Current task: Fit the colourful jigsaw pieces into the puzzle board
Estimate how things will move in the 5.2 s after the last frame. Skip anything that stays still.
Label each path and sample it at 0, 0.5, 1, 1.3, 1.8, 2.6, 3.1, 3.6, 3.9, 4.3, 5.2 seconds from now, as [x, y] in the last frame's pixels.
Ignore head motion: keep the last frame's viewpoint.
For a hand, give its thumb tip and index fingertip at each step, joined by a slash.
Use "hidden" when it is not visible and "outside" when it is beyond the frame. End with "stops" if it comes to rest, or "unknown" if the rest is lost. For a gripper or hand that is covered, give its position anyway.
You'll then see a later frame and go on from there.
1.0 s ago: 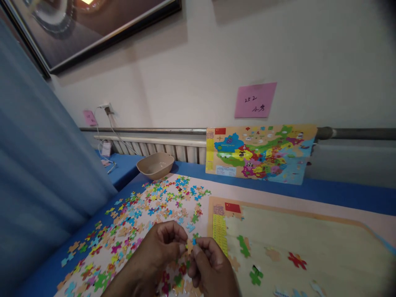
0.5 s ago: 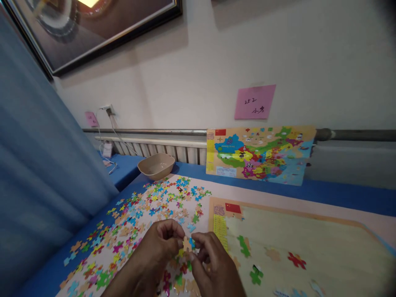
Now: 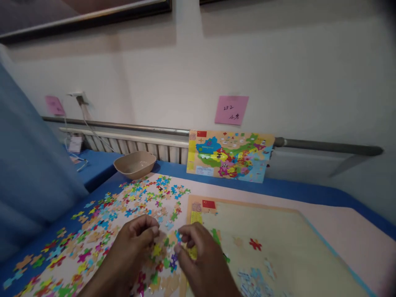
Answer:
blue and tan jigsaw piece: [178, 237] [213, 231] [209, 232] [209, 232] [208, 232] hidden hidden [208, 231] stops
left hand: [161, 230]/[159, 237] [190, 267]/[196, 267] [204, 278]/[193, 268] [201, 271]/[193, 266] [199, 263]/[194, 264] [196, 258]/[194, 265] [200, 266]/[194, 265] [199, 265]/[193, 264] [200, 267]/[194, 264] [197, 260]/[194, 264] [195, 257]/[193, 259]
right hand: [185, 245]/[180, 234] [216, 234]/[213, 230] [212, 237]/[208, 231] [212, 236]/[208, 230] [212, 237]/[207, 230] [219, 239]/[204, 232] [219, 241]/[204, 233] [218, 233]/[209, 232] [217, 234]/[208, 234] [220, 233]/[213, 232] [221, 231]/[214, 228]

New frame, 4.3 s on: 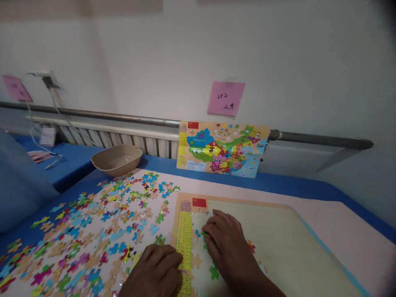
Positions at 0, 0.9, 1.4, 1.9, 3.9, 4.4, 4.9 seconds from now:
left hand: [181, 275]/[179, 277] [180, 268]/[178, 269] [179, 264]/[175, 265] [147, 246]/[151, 248] [92, 221]/[94, 231] [94, 222]/[95, 234] [96, 222]/[96, 233]

